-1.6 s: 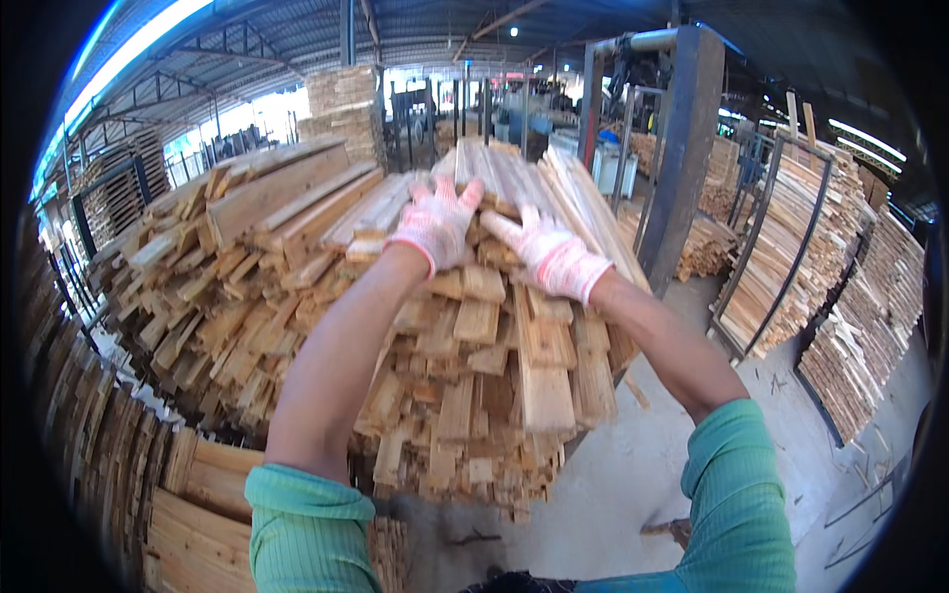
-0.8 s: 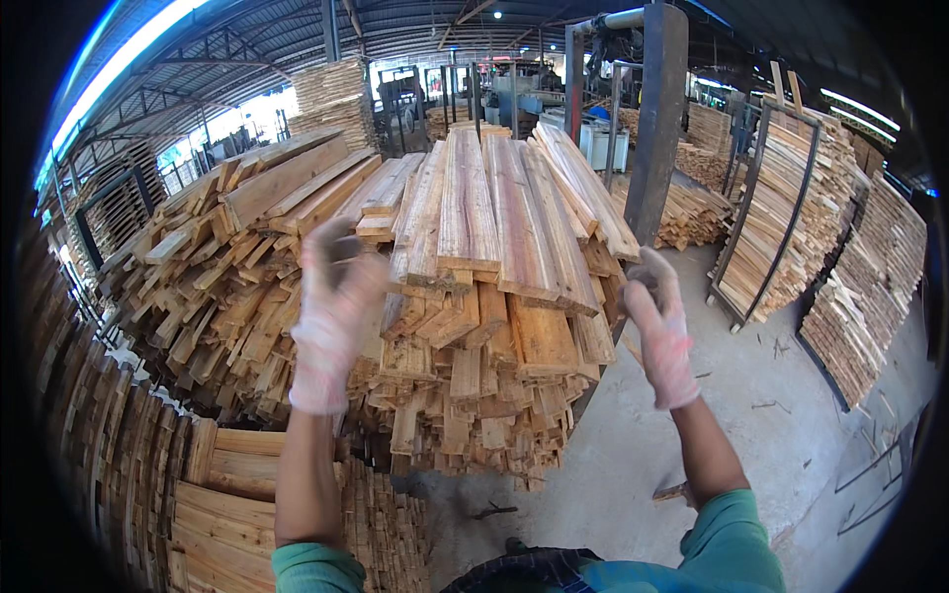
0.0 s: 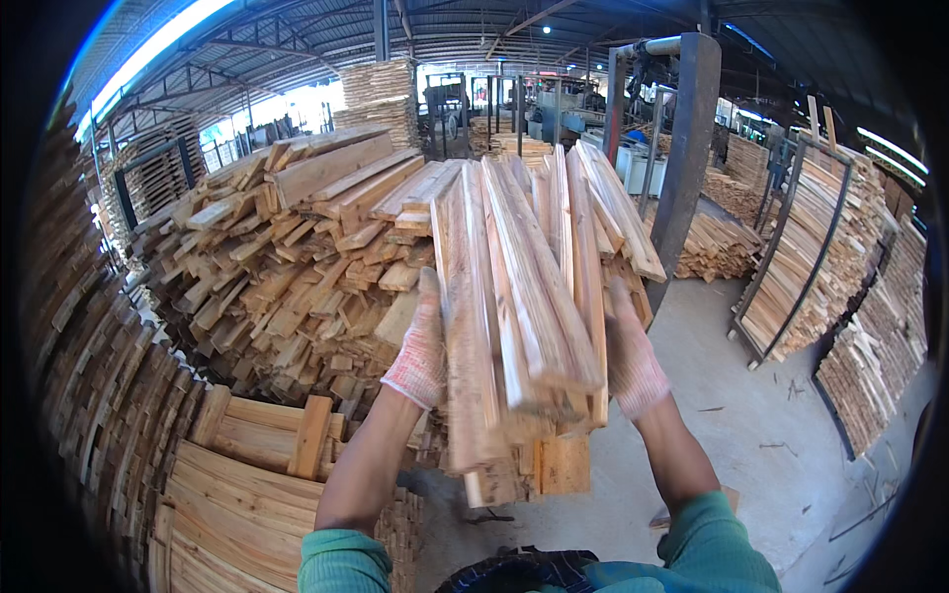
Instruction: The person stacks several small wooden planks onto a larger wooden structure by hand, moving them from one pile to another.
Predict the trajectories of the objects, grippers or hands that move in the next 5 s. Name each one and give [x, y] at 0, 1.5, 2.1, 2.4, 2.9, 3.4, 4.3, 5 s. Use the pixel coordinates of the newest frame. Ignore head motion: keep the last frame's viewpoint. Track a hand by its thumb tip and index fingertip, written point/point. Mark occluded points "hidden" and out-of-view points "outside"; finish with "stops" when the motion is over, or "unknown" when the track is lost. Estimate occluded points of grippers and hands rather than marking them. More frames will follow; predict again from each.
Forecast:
bundle of wooden planks: [519, 304] outside outside outside outside outside outside outside
flat wooden plank: hidden hidden [242, 503] [274, 437] [269, 416] [285, 404] [253, 432] [263, 417]
knotty wooden plank: hidden hidden hidden hidden [306, 445] [306, 445] [277, 477] [263, 463]
right hand: [619, 285]/[566, 297] outside/[188, 577] [230, 496]/[228, 459] [256, 424]/[250, 394] [279, 427]/[259, 393] [278, 413]/[271, 387] [277, 478]/[257, 445] [285, 416]/[277, 398]

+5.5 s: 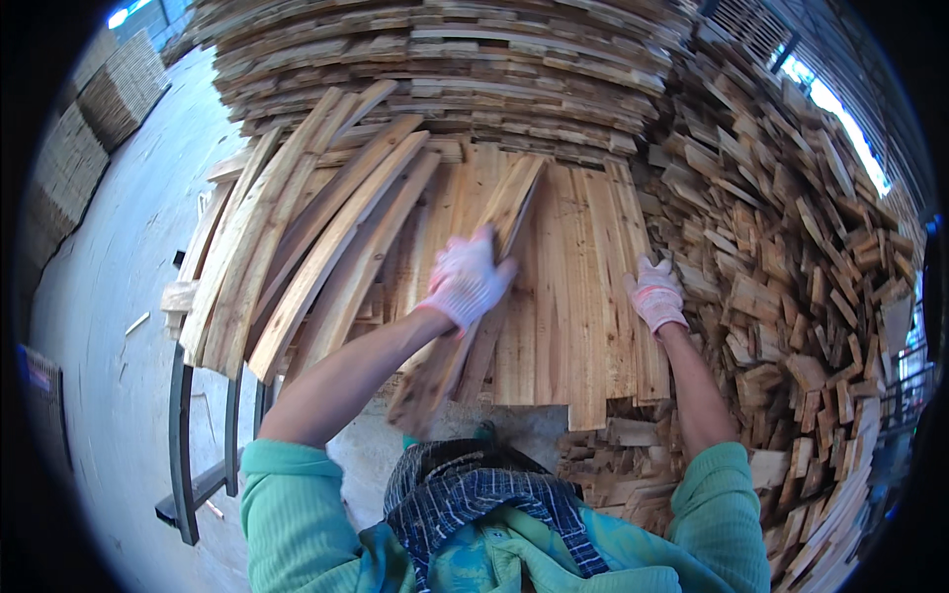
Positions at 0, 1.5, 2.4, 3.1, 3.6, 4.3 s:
long wooden plank: [474, 282] [524, 193] [533, 182] stops
long wooden plank: hidden [333, 242] [267, 309] [501, 439] [507, 413] [536, 324]
left hand: [513, 267]/[482, 237] [335, 234]/[310, 218] [286, 341]/[272, 310] [489, 428]/[508, 433] [507, 403]/[529, 406] [567, 413]/[549, 377]
right hand: [626, 278]/[644, 256] [516, 213]/[497, 173] [496, 197]/[484, 158] [623, 258]/[644, 237] [628, 253]/[646, 233] [501, 347]/[472, 304]

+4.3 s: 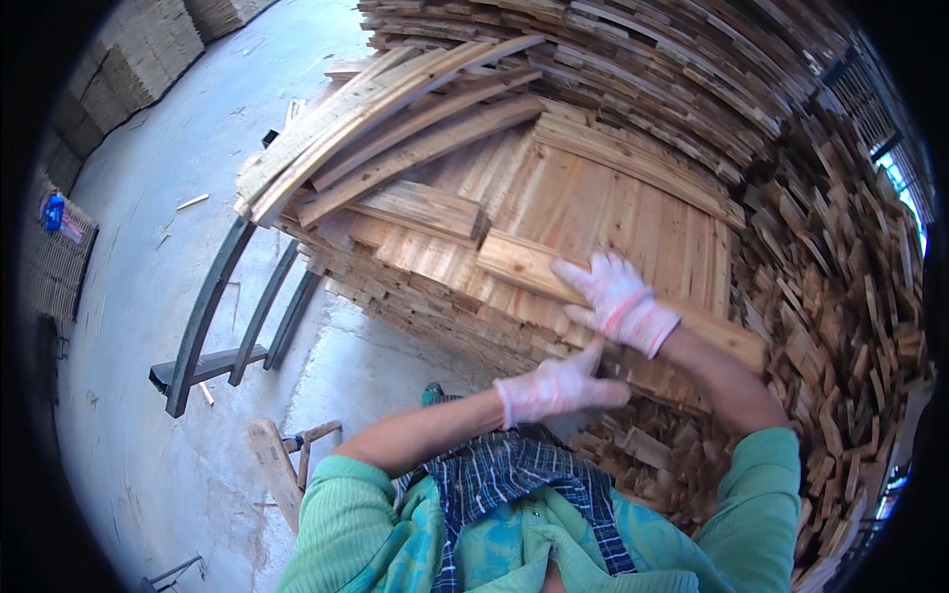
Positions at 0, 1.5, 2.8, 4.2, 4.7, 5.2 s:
bundle of wooden planks: [371, 119] [371, 143] [430, 160] [384, 138] [345, 131] [305, 139]
long wooden plank: [615, 299] [580, 278] stops
pale wooden plank: hidden hidden [393, 167] [329, 129] [321, 136] [311, 124]
left hand: [619, 393]/[608, 356] [352, 85]/[360, 87] [319, 111]/[319, 84] [364, 93]/[365, 75] [363, 91]/[357, 77] [305, 104]/[306, 111]
right hand: [574, 312]/[560, 261] [423, 69]/[425, 79] [487, 113]/[487, 93] [434, 82]/[477, 68] [375, 102]/[418, 74] [349, 96]/[386, 80]

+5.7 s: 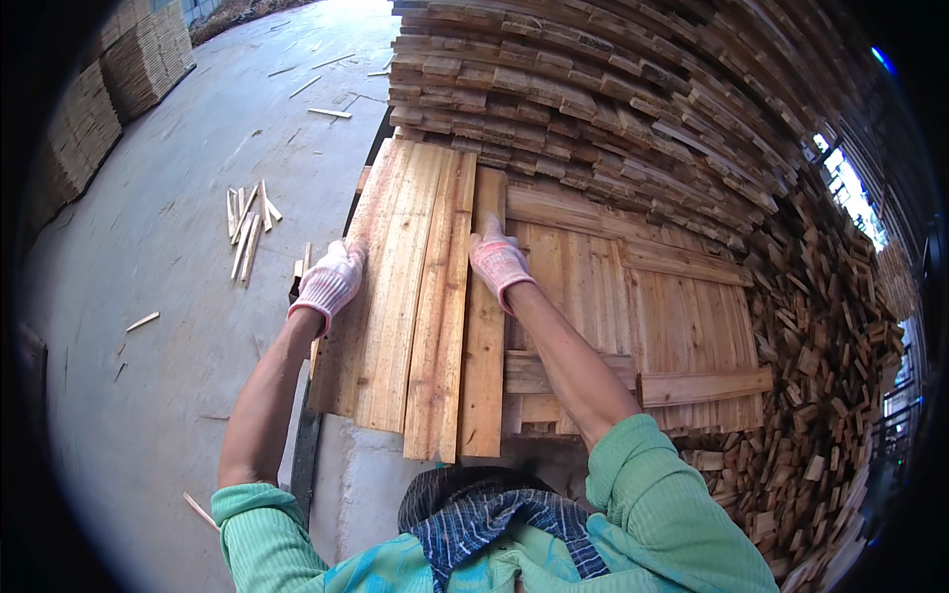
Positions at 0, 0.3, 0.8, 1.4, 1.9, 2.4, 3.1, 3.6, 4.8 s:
bundle of pale wooden planks: hidden hidden hidden hidden hidden [842, 558] [825, 566] [827, 567] [808, 586]
brown wooden plank: [485, 311] [498, 304] [496, 306] [488, 303] [481, 306] [535, 318] stops
left hand: [357, 244]/[341, 254] [371, 197]/[361, 216] [402, 161]/[384, 183] [346, 283]/[331, 280] [336, 278]/[321, 267] [514, 362]/[517, 315] [811, 564]/[794, 567] [803, 573]/[797, 554] [813, 576]/[814, 539]
right hand: [485, 252]/[487, 241] [492, 236]/[510, 212] [487, 237]/[508, 213] [567, 239]/[573, 195] [469, 266]/[485, 243] [681, 413]/[697, 387] unknown

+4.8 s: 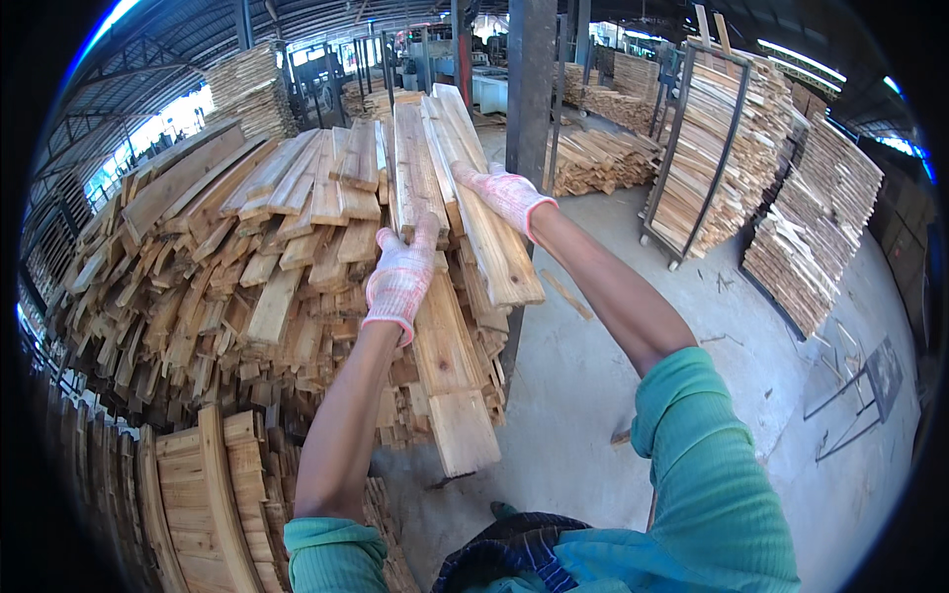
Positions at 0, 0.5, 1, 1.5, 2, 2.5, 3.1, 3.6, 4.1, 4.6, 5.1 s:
bundle of pale wooden planks: [452, 215] [495, 305] [483, 288] [505, 346] [375, 408] [196, 556] [206, 564] [199, 564] [193, 568] [192, 568] [199, 571]
left hand: [433, 216]/[379, 235] [465, 339]/[456, 340] [471, 359]/[446, 356] [466, 377]/[462, 360] [337, 511]/[307, 441] [147, 558]/[175, 565] unknown
right hand: [456, 169]/[490, 172] [544, 294]/[528, 303] [539, 290]/[517, 300] [581, 356]/[552, 363] [513, 394]/[480, 382] [162, 515]/[174, 497] [194, 520]/[180, 520] [187, 516]/[175, 516] [154, 556]/[141, 528] [176, 570]/[157, 528] [175, 571]/[153, 530]

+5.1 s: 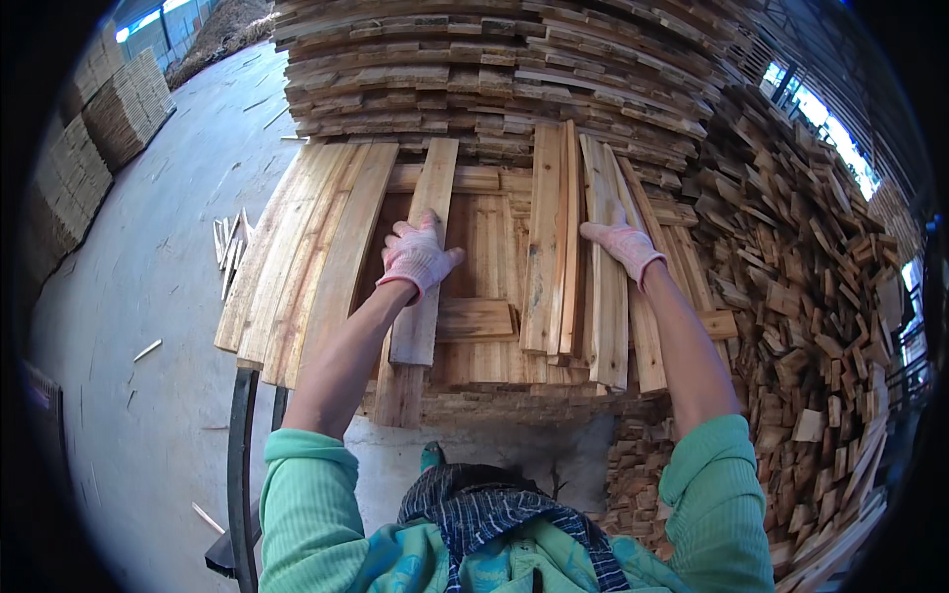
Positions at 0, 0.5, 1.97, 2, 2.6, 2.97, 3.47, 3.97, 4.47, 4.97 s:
bundle of pale wooden planks: [586, 259] [592, 252] [596, 254] [590, 256] [636, 277] [636, 273] [623, 262] [623, 262] [625, 271] [628, 264]
pair of pale wooden planks: [423, 259] [410, 265] [395, 254] stops
wooden plank with dark knot: [543, 237] [543, 237] [543, 237] [543, 237] [578, 263] [498, 259] [447, 254] stops
narrow wooden plank: hidden hidden hidden hidden hidden [595, 283] [538, 264] [504, 261] [498, 250] [498, 250]
golden wooden plank: hidden hidden hidden hidden hidden hidden [585, 272] [585, 272] [585, 272] [561, 296]
left hand: [452, 248]/[424, 219] [436, 272]/[410, 230] [471, 244]/[463, 204] [497, 248]/[487, 208] [589, 260]/[554, 242] [496, 249]/[470, 236] [474, 252]/[457, 210] [253, 254]/[246, 260] [367, 239]/[365, 200] [581, 256]/[547, 229]
right hand: [584, 224]/[614, 203] [596, 240]/[615, 212] [590, 223]/[614, 213] [595, 223]/[615, 216] [649, 248]/[670, 225] [663, 260]/[661, 242] [546, 247]/[549, 222] [507, 251]/[514, 226] [603, 241]/[633, 206] [594, 239]/[606, 224]

